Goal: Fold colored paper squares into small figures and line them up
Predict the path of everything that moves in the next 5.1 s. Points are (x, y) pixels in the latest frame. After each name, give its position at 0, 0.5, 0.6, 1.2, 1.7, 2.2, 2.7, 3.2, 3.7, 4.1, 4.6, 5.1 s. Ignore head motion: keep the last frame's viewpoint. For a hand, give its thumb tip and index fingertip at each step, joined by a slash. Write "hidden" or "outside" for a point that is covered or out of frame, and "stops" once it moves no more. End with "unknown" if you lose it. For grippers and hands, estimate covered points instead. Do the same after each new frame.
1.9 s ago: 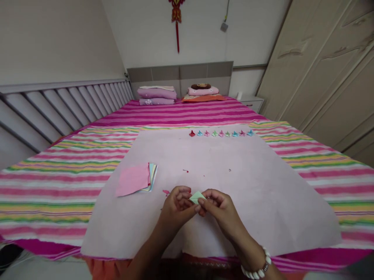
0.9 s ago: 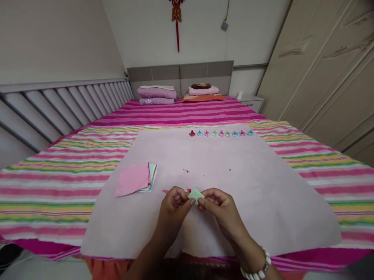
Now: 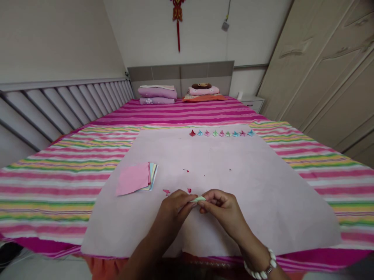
light green origami figure: (199, 200) (199, 200) (199, 200) (197, 203) (198, 200) (197, 205) (196, 200) (201, 191) (197, 183) stops
left hand: (196, 203)/(203, 198) (197, 204)/(205, 197) (197, 204)/(205, 201) (197, 205)/(203, 208) (198, 201)/(196, 205) (197, 199)/(194, 206) (193, 190)/(193, 203) (198, 191)/(202, 191) (196, 181)/(198, 183) stops
right hand: (199, 202)/(202, 203) (198, 203)/(201, 204) (198, 202)/(201, 205) (197, 204)/(198, 204) (200, 200)/(203, 203) (199, 199)/(201, 208) (199, 195)/(205, 203) (201, 186)/(204, 193) (198, 181)/(197, 182) (200, 181)/(199, 183) stops

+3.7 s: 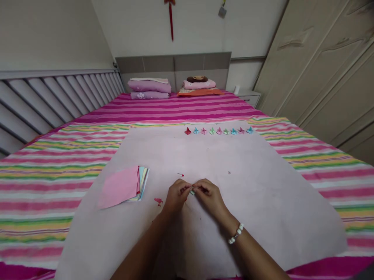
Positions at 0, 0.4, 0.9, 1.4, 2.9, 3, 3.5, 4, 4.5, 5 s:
left hand: (191, 187)/(194, 190) (189, 189)/(192, 191) (190, 190)/(193, 188) (189, 189)/(191, 190) (184, 190)/(191, 186) (184, 190)/(190, 185) (187, 192)/(190, 190) stops

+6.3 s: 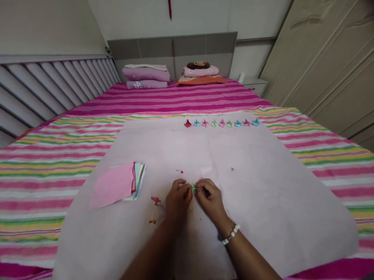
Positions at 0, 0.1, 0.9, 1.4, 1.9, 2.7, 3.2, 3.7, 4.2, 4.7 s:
light green origami figure: (194, 187) (194, 187) (192, 187) (192, 186) (188, 171) (181, 124) (176, 125) stops
left hand: (189, 190)/(192, 188) (188, 190)/(191, 186) (187, 188)/(192, 183) (187, 186)/(194, 187) (173, 182)/(175, 176) unknown
right hand: (199, 189)/(196, 189) (199, 188)/(195, 189) (199, 189)/(195, 190) (200, 190)/(194, 191) (197, 174)/(193, 177) (179, 124)/(182, 122) (172, 126)/(174, 125) (158, 178)/(155, 180) (162, 198)/(159, 191) (162, 198)/(159, 191)

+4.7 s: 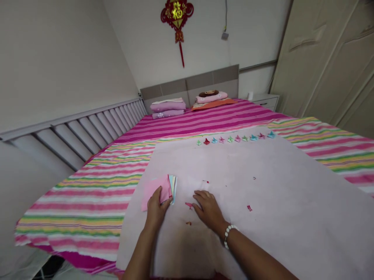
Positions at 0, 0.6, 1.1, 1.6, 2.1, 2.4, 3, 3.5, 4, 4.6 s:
pink paper square: (155, 192) (148, 184) (191, 196) (214, 207) (223, 214) (222, 215) (221, 217) (214, 219) (224, 220) (213, 217)
left hand: (170, 197)/(162, 187) (142, 188)/(149, 187) (180, 195)/(185, 188) (194, 200)/(199, 193) (207, 213)/(198, 190) (209, 212)/(201, 190) (190, 197)/(202, 196) (206, 210)/(194, 190) (212, 210)/(211, 201) (208, 209)/(209, 206)
right hand: (195, 204)/(192, 197) (195, 203)/(192, 198) (211, 203)/(207, 196) (229, 206)/(224, 201) (237, 203)/(231, 196) (235, 213)/(229, 202) (239, 214)/(234, 215) (241, 211)/(232, 200) (226, 210)/(224, 212) (233, 220)/(227, 212)

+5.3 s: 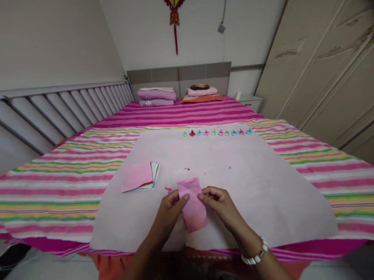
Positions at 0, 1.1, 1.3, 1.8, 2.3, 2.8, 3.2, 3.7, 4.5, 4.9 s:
pink paper square: (192, 204) (189, 189) (194, 195) (195, 207) (197, 212) (196, 208) (191, 205) (189, 203) (196, 210) (196, 211)
left hand: (190, 194)/(193, 194) (193, 206)/(189, 189) (191, 209)/(190, 191) (188, 196)/(189, 190) (185, 198)/(189, 199) (192, 194)/(195, 197) (189, 190)/(185, 186) (178, 184)/(186, 187) (184, 203)/(192, 201) (192, 202)/(189, 191)
right hand: (198, 194)/(198, 196) (206, 190)/(201, 184) (204, 195)/(199, 181) (196, 199)/(193, 203) (200, 193)/(195, 195) (196, 195)/(197, 197) (201, 196)/(195, 193) (200, 197)/(199, 199) (200, 196)/(197, 195) (198, 199)/(200, 201)

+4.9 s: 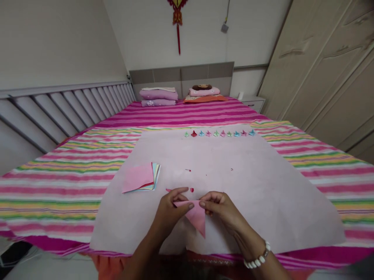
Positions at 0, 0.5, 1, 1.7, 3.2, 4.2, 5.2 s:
pink paper square: (197, 214) (195, 195) (194, 190) (194, 198) (201, 203) (198, 199) (200, 202)
left hand: (193, 205)/(190, 193) (189, 192)/(189, 186) (202, 201)/(200, 198) (196, 202)/(200, 203) (193, 198)/(191, 208) (200, 199)/(199, 193) (193, 202)/(198, 193)
right hand: (199, 202)/(201, 204) (203, 193)/(204, 195) (199, 199)/(199, 197) (202, 203)/(202, 192) (204, 192)/(205, 201) (201, 200)/(197, 199) (209, 198)/(203, 196)

